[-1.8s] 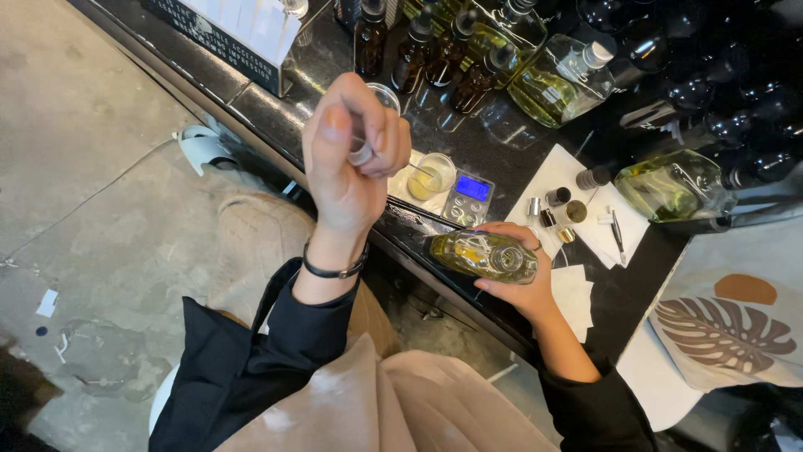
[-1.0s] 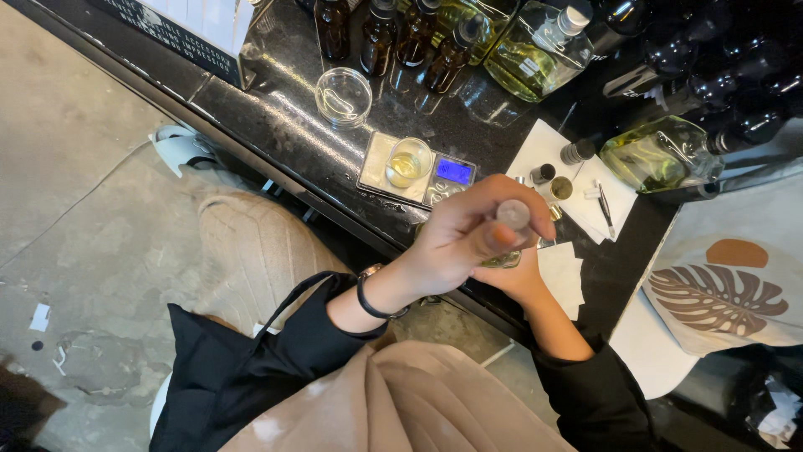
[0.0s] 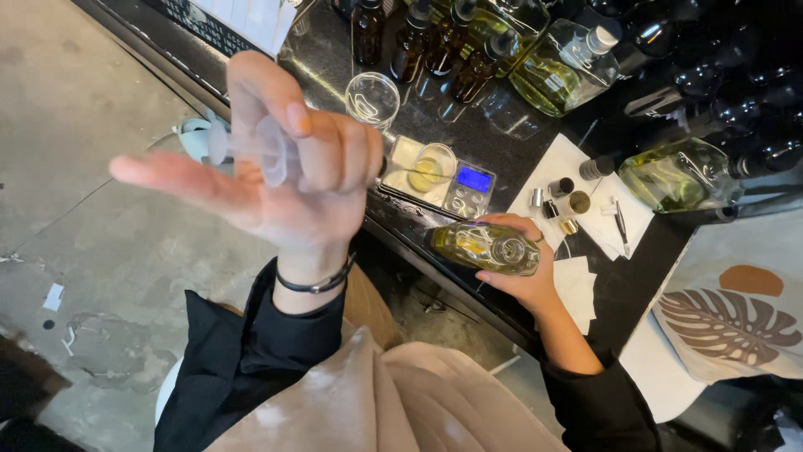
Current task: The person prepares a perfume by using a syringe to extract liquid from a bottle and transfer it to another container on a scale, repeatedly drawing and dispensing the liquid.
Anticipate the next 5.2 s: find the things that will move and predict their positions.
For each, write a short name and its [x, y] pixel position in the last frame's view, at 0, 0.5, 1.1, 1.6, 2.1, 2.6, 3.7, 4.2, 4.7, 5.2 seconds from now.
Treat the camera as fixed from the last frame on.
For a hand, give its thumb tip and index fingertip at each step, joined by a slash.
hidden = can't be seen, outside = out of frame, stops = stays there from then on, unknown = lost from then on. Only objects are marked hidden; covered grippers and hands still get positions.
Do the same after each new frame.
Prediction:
clear plastic syringe with needle: [284, 153] [358, 147] [419, 219] [557, 227] [543, 209] [288, 141] [444, 234] [546, 218] [546, 209] [321, 150]
left hand: [141, 186]/[299, 142] [342, 109]/[375, 144] [375, 216]/[440, 215] [551, 236]/[600, 232] [541, 221]/[589, 214] [194, 137]/[297, 150] [412, 234]/[473, 244] [546, 219]/[582, 217] [545, 216]/[591, 212] [240, 132]/[334, 152]

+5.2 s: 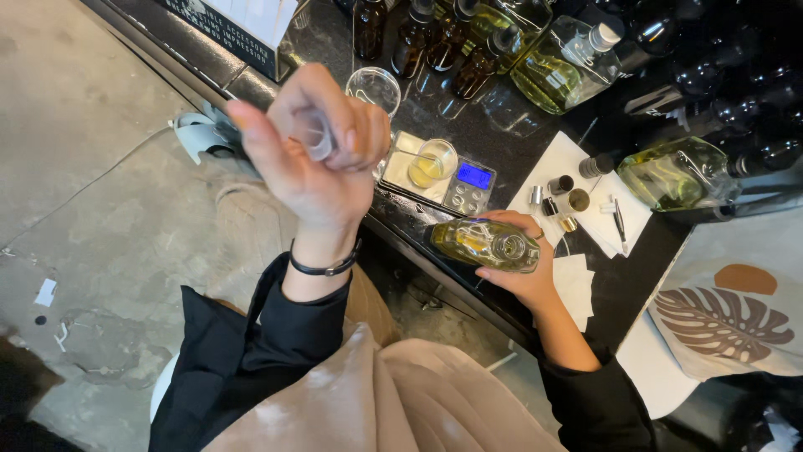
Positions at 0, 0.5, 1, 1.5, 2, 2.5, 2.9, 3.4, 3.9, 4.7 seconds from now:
clear plastic syringe with needle: [322, 142] [355, 148] [412, 232] [551, 228] [480, 214] [319, 157] [358, 150] [381, 172] [541, 203] [364, 203]
left hand: [241, 121]/[336, 144] [347, 104]/[371, 145] [368, 243]/[448, 262] [551, 238]/[594, 236] [471, 220]/[538, 178] [243, 141]/[329, 159] [344, 107]/[373, 149] [348, 170]/[408, 169] [533, 216]/[571, 215] [248, 234]/[391, 181]

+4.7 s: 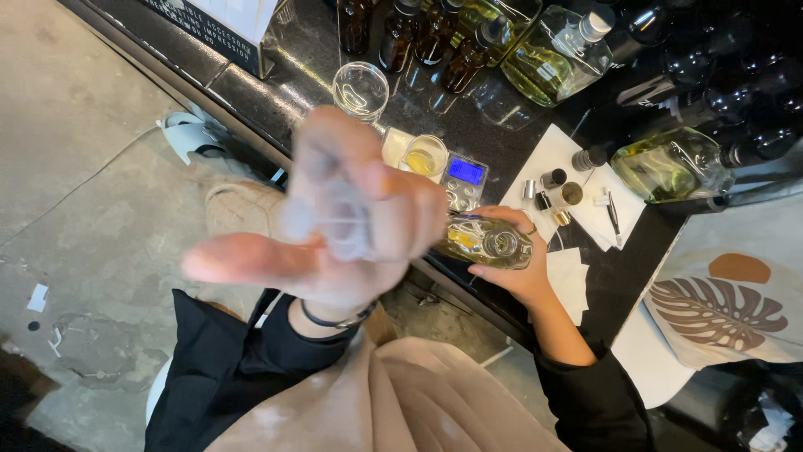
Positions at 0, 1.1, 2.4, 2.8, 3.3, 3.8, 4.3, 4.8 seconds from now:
clear plastic syringe with needle: [345, 221] [322, 158] [470, 219] [247, 165] [349, 151] [406, 187] [459, 225] [468, 242]
left hand: [223, 257]/[372, 197] [266, 167]/[325, 149] [425, 208]/[485, 211] [135, 180]/[263, 177] [336, 113]/[366, 152] [369, 189]/[439, 176] [429, 219]/[490, 222] [429, 250]/[498, 240]
right hand: [471, 268]/[489, 214] [470, 269]/[484, 216] [479, 266]/[503, 214] [473, 271]/[488, 217] [471, 271]/[487, 218] [472, 270]/[489, 218] [472, 267]/[493, 236] [474, 268]/[494, 213]

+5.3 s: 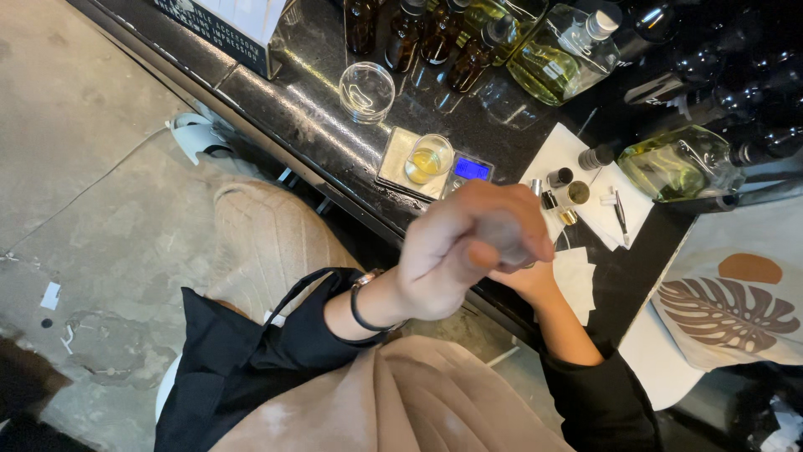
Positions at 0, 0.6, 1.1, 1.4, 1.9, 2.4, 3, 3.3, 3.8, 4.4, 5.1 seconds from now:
clear plastic syringe with needle: [504, 236] [551, 205] [287, 152] [349, 152] [344, 158] [506, 236] [543, 200] [487, 220] [345, 152] [359, 144] [556, 209]
left hand: [477, 247]/[538, 249] [547, 215]/[585, 207] [192, 163]/[312, 154] [321, 116]/[367, 149] [290, 144]/[362, 153] [479, 251]/[529, 238] [546, 209]/[587, 198] [453, 215]/[528, 200] [309, 123]/[365, 155] [320, 131]/[378, 137] [561, 230]/[591, 220]
right hand: [481, 269]/[504, 219] [480, 268]/[496, 238] [475, 270]/[489, 216] [473, 269]/[491, 218] [472, 271]/[492, 219] [479, 269]/[504, 219] [478, 269]/[497, 235] [481, 271]/[502, 221] [477, 269]/[491, 216] [476, 269]/[490, 215] [477, 264]/[495, 239]

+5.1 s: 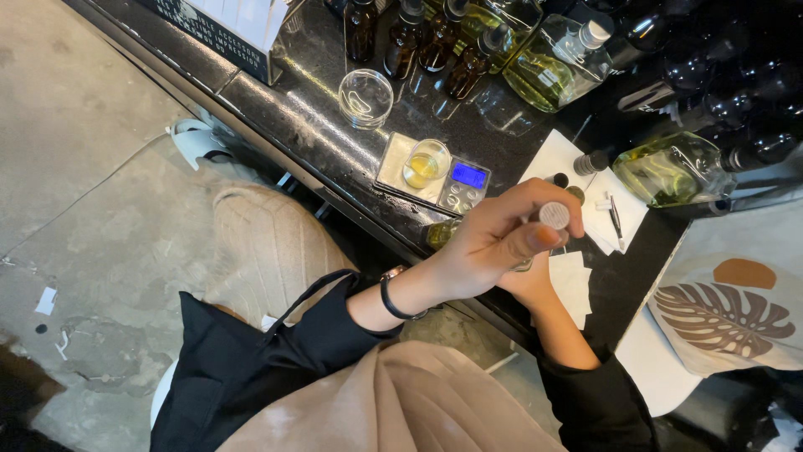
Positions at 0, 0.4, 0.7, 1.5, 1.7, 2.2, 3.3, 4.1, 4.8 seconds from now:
clear plastic syringe with needle: [551, 218] [542, 207] [334, 219] [362, 152] [381, 164] [511, 231] [251, 168] [333, 142] [445, 220]
left hand: [556, 239]/[586, 229] [545, 222]/[575, 206] [242, 247]/[368, 196] [349, 114]/[377, 147] [345, 168]/[389, 150] [499, 249]/[546, 246] [125, 191]/[284, 171] [305, 102]/[348, 134] [410, 221]/[477, 216]
right hand: [475, 272]/[492, 247] [474, 273]/[492, 232] [473, 273]/[490, 220] [475, 276]/[489, 223] [474, 275]/[488, 222] [476, 269]/[490, 246] [473, 277]/[488, 223] [475, 277]/[489, 223] [476, 274]/[498, 223]

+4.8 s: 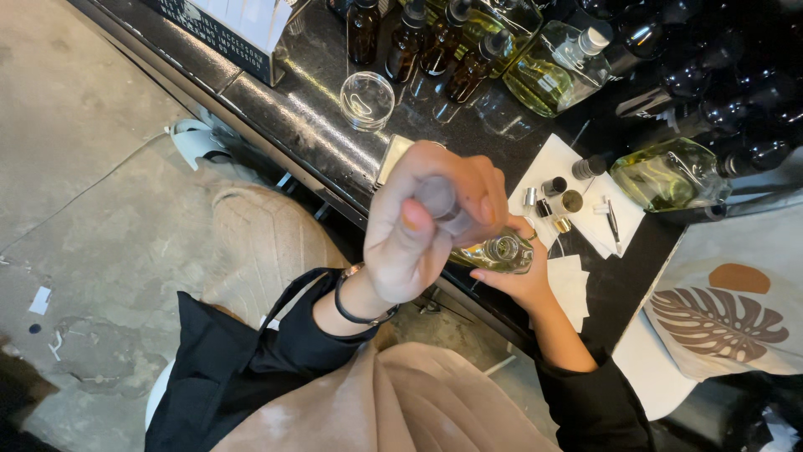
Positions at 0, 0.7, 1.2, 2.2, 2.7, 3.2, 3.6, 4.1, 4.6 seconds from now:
clear plastic syringe with needle: [448, 210] [542, 209] [567, 207] [322, 154] [372, 145] [377, 190] [515, 220] [562, 212] [368, 182]
left hand: [414, 209]/[479, 207] [539, 223]/[573, 215] [553, 217]/[610, 207] [257, 153]/[347, 161] [368, 103]/[388, 141] [332, 188]/[389, 178] [494, 234]/[540, 219] [558, 221]/[590, 215] [276, 175]/[400, 188]
right hand: [474, 273]/[496, 222] [478, 274]/[501, 227] [476, 272]/[497, 224] [473, 274]/[489, 221] [475, 275]/[488, 222] [474, 273]/[491, 220] [476, 269]/[490, 248] [475, 248]/[496, 223] [473, 273]/[490, 218]

